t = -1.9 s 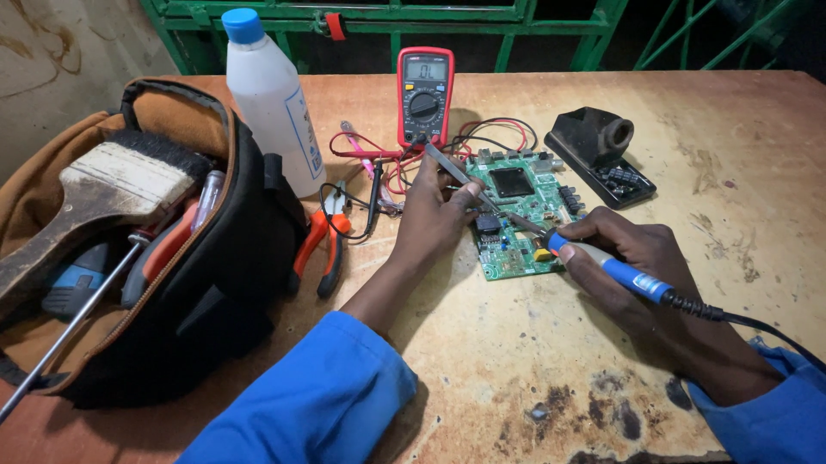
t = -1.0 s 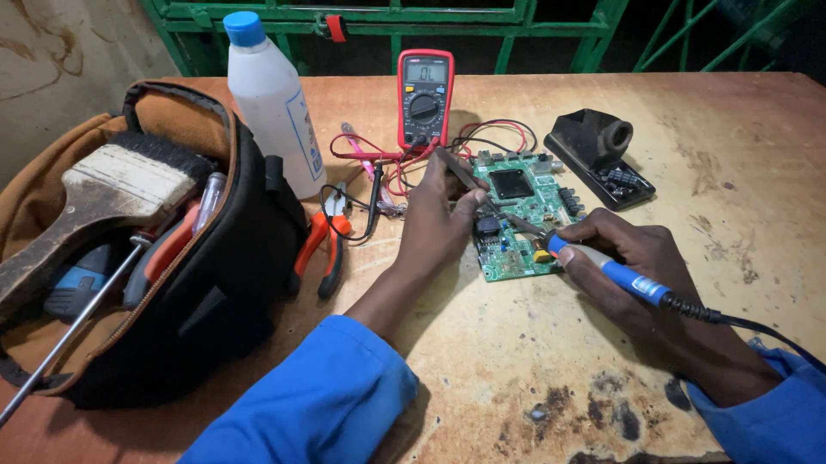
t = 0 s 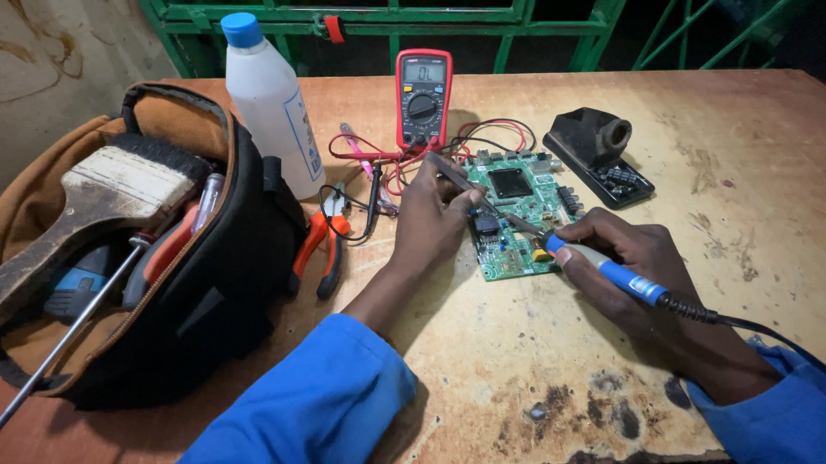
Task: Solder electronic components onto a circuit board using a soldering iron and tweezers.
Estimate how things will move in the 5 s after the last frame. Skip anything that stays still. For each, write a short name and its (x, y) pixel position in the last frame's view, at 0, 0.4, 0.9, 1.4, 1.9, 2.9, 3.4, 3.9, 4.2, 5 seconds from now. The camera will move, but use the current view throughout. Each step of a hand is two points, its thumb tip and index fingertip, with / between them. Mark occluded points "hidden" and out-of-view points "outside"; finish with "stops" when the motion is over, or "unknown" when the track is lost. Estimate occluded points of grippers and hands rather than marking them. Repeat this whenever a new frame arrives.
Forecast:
blue soldering iron: (601, 267) (601, 268) (602, 268) (600, 269) (602, 271) (616, 253) (619, 256) (623, 253) (635, 241) (660, 227)
green circuit board: (519, 215) (519, 215) (519, 215) (519, 215) (519, 215) (519, 215) (519, 215) (519, 215) (526, 215) (537, 215)
right hand: (558, 251)/(553, 249) (559, 251)/(554, 249) (558, 251)/(553, 250) (557, 253)/(554, 245) (559, 255)/(557, 252) (572, 240)/(563, 239) (573, 241)/(563, 236) (577, 246)/(568, 240) (590, 235)/(583, 225) (618, 217)/(607, 214)

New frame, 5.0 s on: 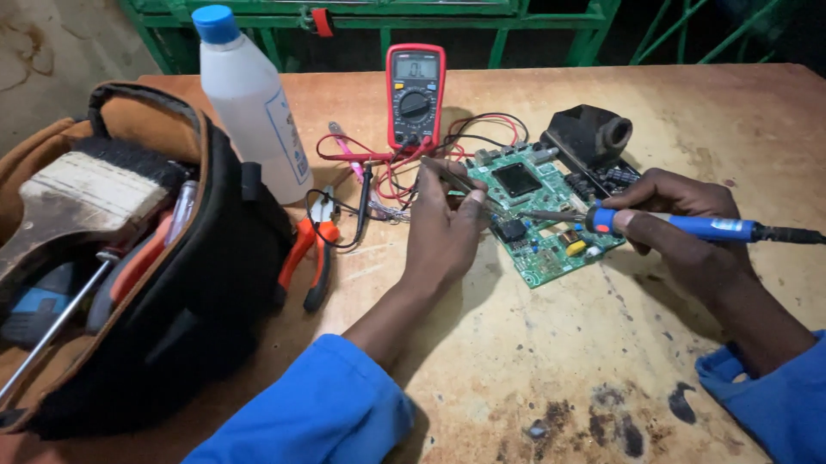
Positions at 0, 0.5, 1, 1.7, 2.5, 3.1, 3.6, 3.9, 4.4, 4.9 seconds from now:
blue soldering iron: (661, 224) (661, 224) (651, 233) (645, 241) (642, 243) (647, 244) stops
metal tweezers: (463, 186) (467, 188) (464, 189) (463, 186) (462, 185) (464, 189) (463, 191) (466, 201) (474, 207) (475, 222)
left hand: (474, 192)/(462, 177) (479, 198)/(469, 183) (477, 195)/(466, 182) (475, 194)/(462, 183) (476, 194)/(464, 184) (481, 191)/(470, 186) (470, 187)/(464, 189) (482, 201)/(468, 202) (484, 209)/(473, 212) (466, 233)/(469, 234)
right hand: (618, 214)/(607, 211) (619, 213)/(607, 212) (612, 223)/(606, 224) (601, 231)/(596, 229) (604, 234)/(596, 231) stops

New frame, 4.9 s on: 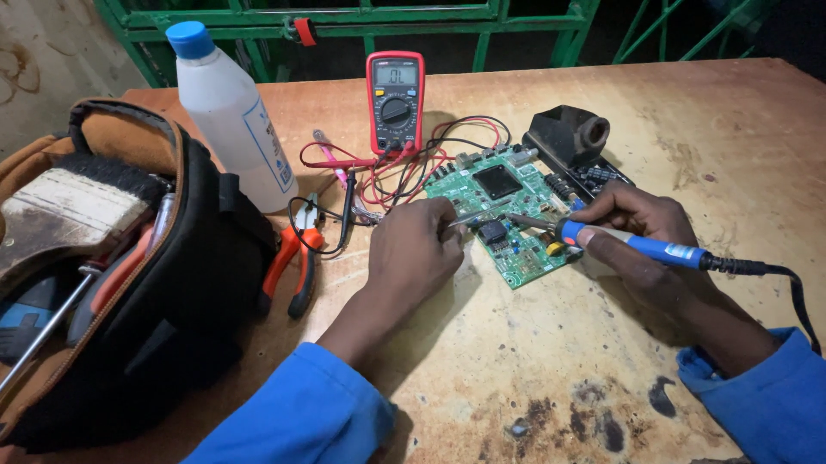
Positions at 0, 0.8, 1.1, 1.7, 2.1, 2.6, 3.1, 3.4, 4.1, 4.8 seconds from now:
metal tweezers: (457, 223) (458, 222) (459, 218) (458, 219) (460, 228) (464, 224) (462, 221) (459, 216) (457, 204) (469, 197)
left hand: (448, 234)/(451, 235) (453, 237)/(441, 233) (456, 230)/(442, 233) (454, 227)/(452, 231) (460, 238)/(447, 233) (461, 233)/(445, 236) (462, 232)/(444, 234) (460, 224)/(443, 229) (468, 205)/(465, 210) (478, 188)/(473, 191)

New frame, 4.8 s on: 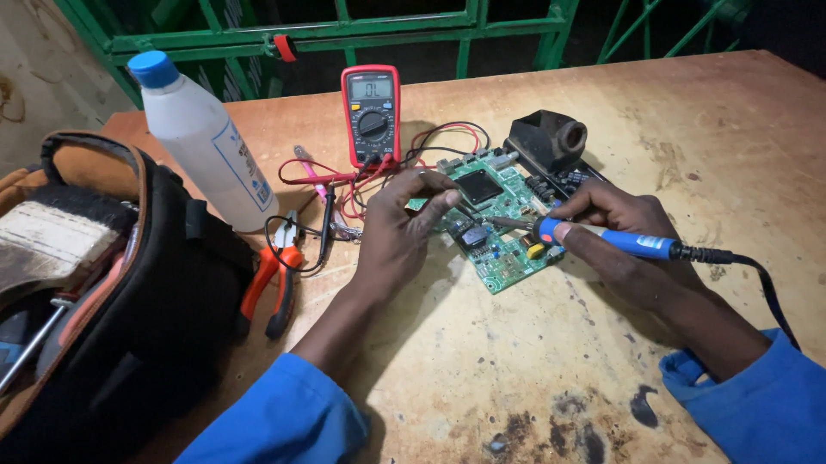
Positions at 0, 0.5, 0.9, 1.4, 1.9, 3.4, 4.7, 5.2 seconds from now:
metal tweezers: (450, 202) (450, 201) (450, 199) (448, 196) (424, 185) (425, 183) (412, 230) (415, 237)
left hand: (458, 193)/(455, 197) (449, 188)/(447, 202) (450, 186)/(446, 200) (448, 182)/(443, 195) (419, 172)/(424, 174) (420, 173)/(424, 174) (416, 219)/(413, 221) (425, 230)/(419, 233)

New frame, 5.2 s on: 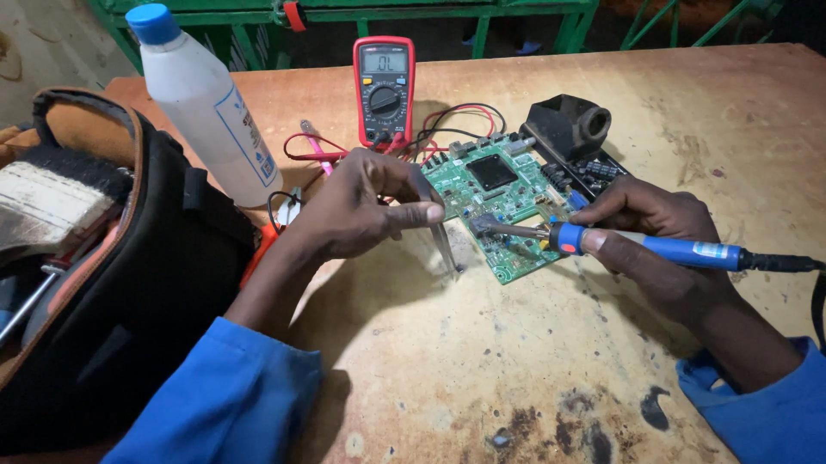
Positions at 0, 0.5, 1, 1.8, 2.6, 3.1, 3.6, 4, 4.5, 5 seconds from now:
blue soldering iron: (638, 246) (638, 244) (640, 247) (626, 265) (615, 271) (626, 266) stops
right hand: (589, 234)/(577, 224) (591, 233)/(577, 222) (588, 236)/(575, 226) (574, 262)/(564, 257) (566, 270)/(555, 262) (574, 260)/(561, 252) (572, 266)/(562, 259) (573, 260)/(561, 251) (572, 270)/(559, 263) (572, 266)/(560, 257)

